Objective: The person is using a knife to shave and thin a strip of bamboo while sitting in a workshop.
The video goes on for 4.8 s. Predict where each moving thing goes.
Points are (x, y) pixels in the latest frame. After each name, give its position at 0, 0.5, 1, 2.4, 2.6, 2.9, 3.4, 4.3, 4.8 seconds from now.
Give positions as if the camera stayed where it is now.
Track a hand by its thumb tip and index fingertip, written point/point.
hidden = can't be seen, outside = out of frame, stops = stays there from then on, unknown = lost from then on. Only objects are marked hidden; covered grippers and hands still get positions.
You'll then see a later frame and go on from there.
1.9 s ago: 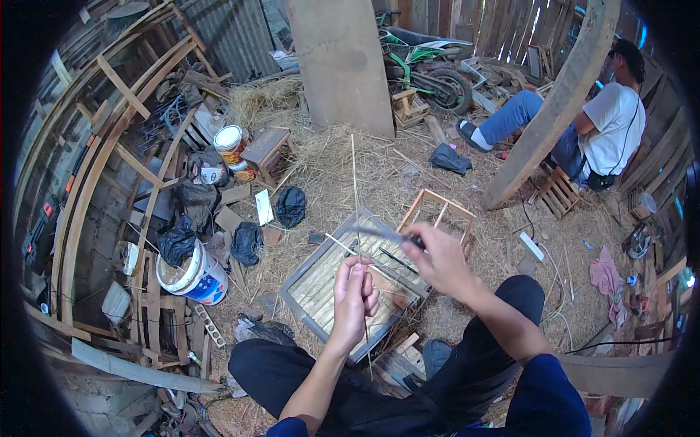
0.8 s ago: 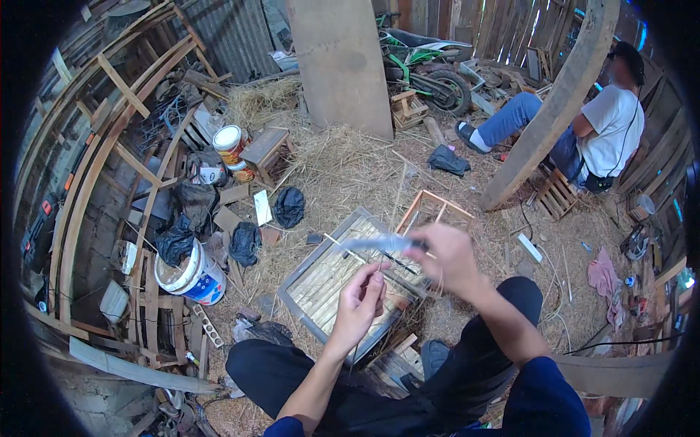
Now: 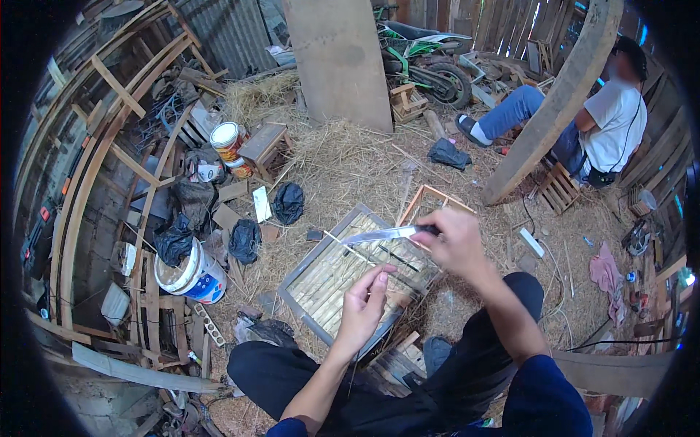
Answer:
knife with black handle: (394, 233) (376, 261) (390, 246) (382, 266) (385, 262) (450, 182) (376, 277) (402, 249) (433, 210)
thin bamboo strip: (383, 273) (379, 275) (387, 272) (373, 278) (374, 278) (368, 279) (368, 278) (382, 279) (370, 289)
left hand: (385, 275)/(394, 269) (380, 275)/(392, 280) (385, 286)/(388, 263) (373, 279)/(374, 255) (375, 279)/(377, 254) (374, 287)/(375, 260) (371, 279)/(366, 250) (379, 284)/(386, 263) (370, 288)/(373, 262)
right hand: (409, 244)/(420, 231) (396, 264)/(405, 253) (409, 253)/(417, 243) (401, 268)/(404, 254) (411, 252)/(414, 243) (470, 195)/(474, 196) (393, 278)/(403, 265) (418, 247)/(426, 235) (447, 219)/(459, 214)

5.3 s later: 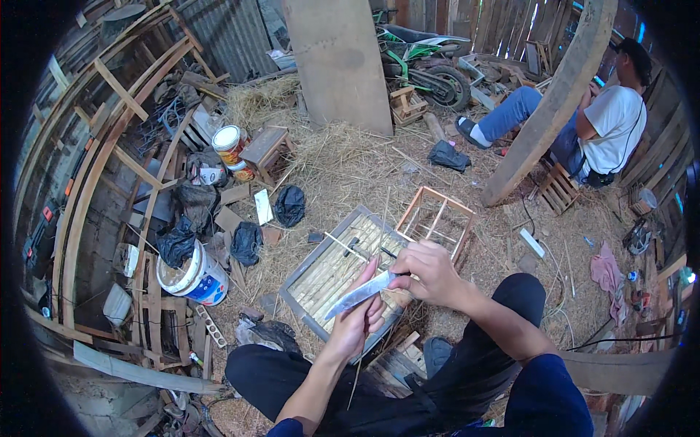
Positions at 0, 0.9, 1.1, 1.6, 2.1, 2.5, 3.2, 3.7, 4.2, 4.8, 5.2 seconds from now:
knife with black handle: (374, 286) (415, 225) (379, 263) (375, 276) (378, 296) (399, 256) (374, 290) (395, 274) (471, 174) (392, 285) (406, 262)
thin bamboo strip: (372, 293) (357, 287) (370, 288) (371, 294) (379, 303) (383, 295) (379, 301) (382, 299) (383, 294) (390, 297) (390, 292)
left hand: (374, 291)/(371, 260) (355, 280)/(356, 251) (364, 282)/(371, 255) (371, 284)/(374, 258) (385, 296)/(384, 268) (384, 296)/(383, 271) (380, 287)/(379, 264) (386, 292)/(388, 270) (388, 291)/(390, 267) (393, 293)/(387, 263) (391, 286)/(390, 260)
right hand: (388, 289)/(397, 272) (428, 233)/(439, 224) (397, 266)/(409, 252) (392, 280)/(404, 263) (393, 296)/(402, 275) (420, 246)/(427, 235) (391, 291)/(402, 273) (409, 282)/(418, 262) (480, 188)/(491, 189) (404, 287)/(413, 268) (419, 267)/(429, 247)

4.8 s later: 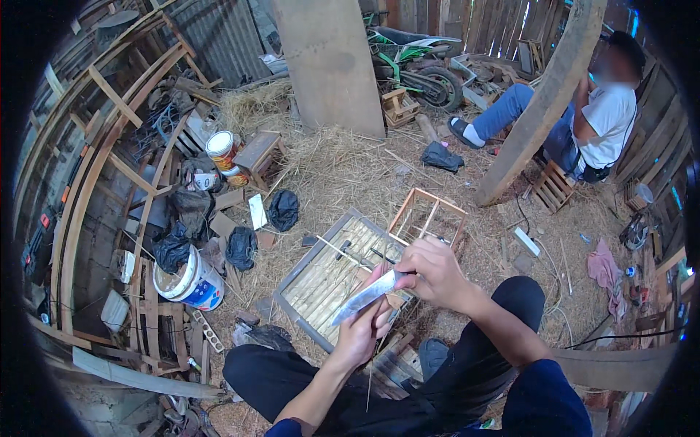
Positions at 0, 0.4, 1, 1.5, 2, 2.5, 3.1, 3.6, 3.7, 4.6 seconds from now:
knife with black handle: (380, 287) (393, 264) (440, 196) (373, 290) (463, 168) (370, 290) (379, 289) (426, 199) (453, 174) (372, 294)
thin bamboo strip: (378, 299) (379, 295) (372, 293) (373, 302) (397, 313) (371, 298) (372, 301) (392, 311) (403, 314) (370, 296)
left hand: (381, 295)/(376, 266) (379, 289)/(378, 262) (373, 293)/(377, 267) (376, 296)/(377, 273) (394, 308)/(397, 284) (368, 292)/(370, 266) (369, 296)/(374, 270) (389, 309)/(398, 283) (396, 315)/(406, 289) (374, 303)/(371, 273)
right hand: (392, 289)/(400, 270) (407, 269)/(417, 249) (454, 205)/(464, 204) (387, 294)/(397, 274) (466, 186)/(470, 189) (384, 294)/(394, 276) (392, 294)/(400, 271) (440, 210)/(449, 207) (461, 189)/(471, 191) (386, 299)/(394, 278)

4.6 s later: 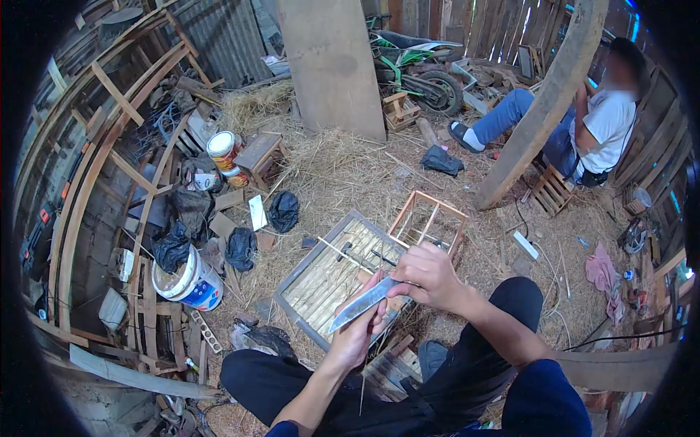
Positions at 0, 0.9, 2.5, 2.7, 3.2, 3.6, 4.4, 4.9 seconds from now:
knife with black handle: (376, 293) (373, 284) (414, 217) (378, 272) (372, 294) (416, 216) (374, 292) (422, 216)
thin bamboo strip: (374, 295) (373, 290) (381, 279) (381, 279) (381, 278) (390, 288) (379, 272) (379, 274)
left hand: (378, 302)/(374, 273) (374, 292)/(377, 273) (373, 290)/(376, 270) (376, 291)/(384, 275) (376, 296)/(378, 288) (387, 304)/(392, 295) (375, 297)/(375, 277) (373, 294)/(379, 274)
right hand: (390, 298)/(398, 278) (390, 283)/(401, 269) (409, 256)/(422, 249) (395, 274)/(406, 267) (390, 297)/(403, 286) (423, 240)/(438, 237) (388, 296)/(403, 283) (431, 225)/(446, 225)

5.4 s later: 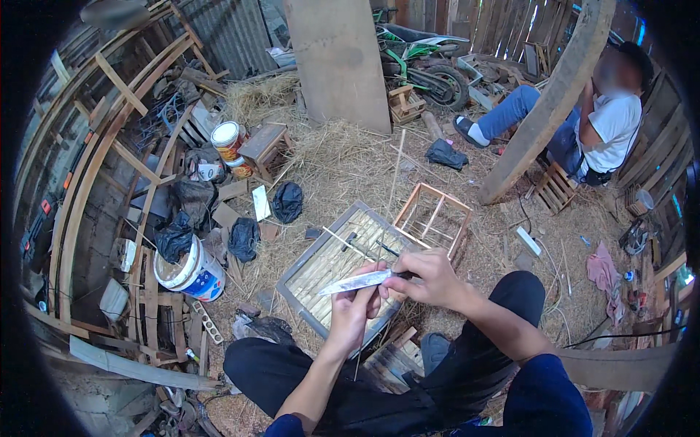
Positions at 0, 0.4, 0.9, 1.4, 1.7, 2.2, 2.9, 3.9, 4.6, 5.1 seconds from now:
knife with black handle: (372, 279) (379, 278) (432, 183) (395, 234) (381, 257) (379, 274) (421, 210) (378, 275) (385, 265) (458, 168)
thin bamboo strip: (382, 249) (388, 247) (402, 261) (373, 237) (371, 238) (384, 236) (377, 245) (389, 223) (383, 226) (421, 269)
left hand: (374, 279)/(378, 261) (381, 281)/(385, 262) (391, 289)/(395, 269) (365, 272)/(371, 259) (362, 274)/(369, 257) (374, 278)/(374, 257) (372, 269)/(379, 251) (378, 280)/(375, 257) (375, 272)/(379, 254) (399, 299)/(406, 280)
right hand: (386, 285)/(400, 274) (393, 284)/(410, 270) (439, 207)/(451, 207) (407, 243)/(423, 238) (392, 265)/(407, 258) (392, 280)/(411, 266) (431, 218)/(445, 217) (393, 281)/(407, 266) (397, 270)/(416, 257) (464, 188)/(474, 194)

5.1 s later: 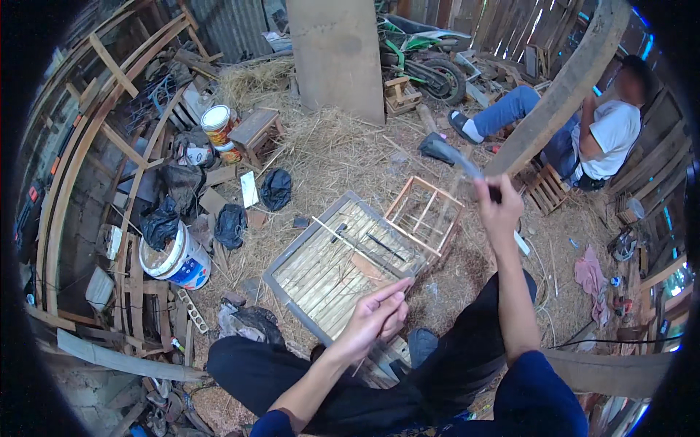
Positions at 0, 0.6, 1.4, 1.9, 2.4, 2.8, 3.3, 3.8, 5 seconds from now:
knife with black handle: (465, 165) (388, 220) (390, 223) (382, 232) (399, 205) (385, 224) (374, 235) (392, 211) (397, 209)
thin bamboo strip: (421, 265) (375, 227) (386, 237) (386, 234) (390, 236) (384, 228) (384, 230) (385, 240) (388, 232)
left hand: (397, 295)/(404, 276) (367, 267)/(374, 249) (378, 273)/(380, 251) (379, 271)/(381, 249) (381, 268)/(383, 249) (378, 266)/(380, 251) (374, 262)/(378, 252) (375, 265)/(380, 258) (378, 263)/(383, 253)
right hand: (469, 186)/(479, 193) (409, 230)/(410, 217) (414, 230)/(403, 213) (406, 235)/(395, 218) (415, 223)/(406, 207) (405, 238)/(393, 222) (397, 242)/(385, 227) (407, 228)/(398, 212) (409, 231)/(401, 212)

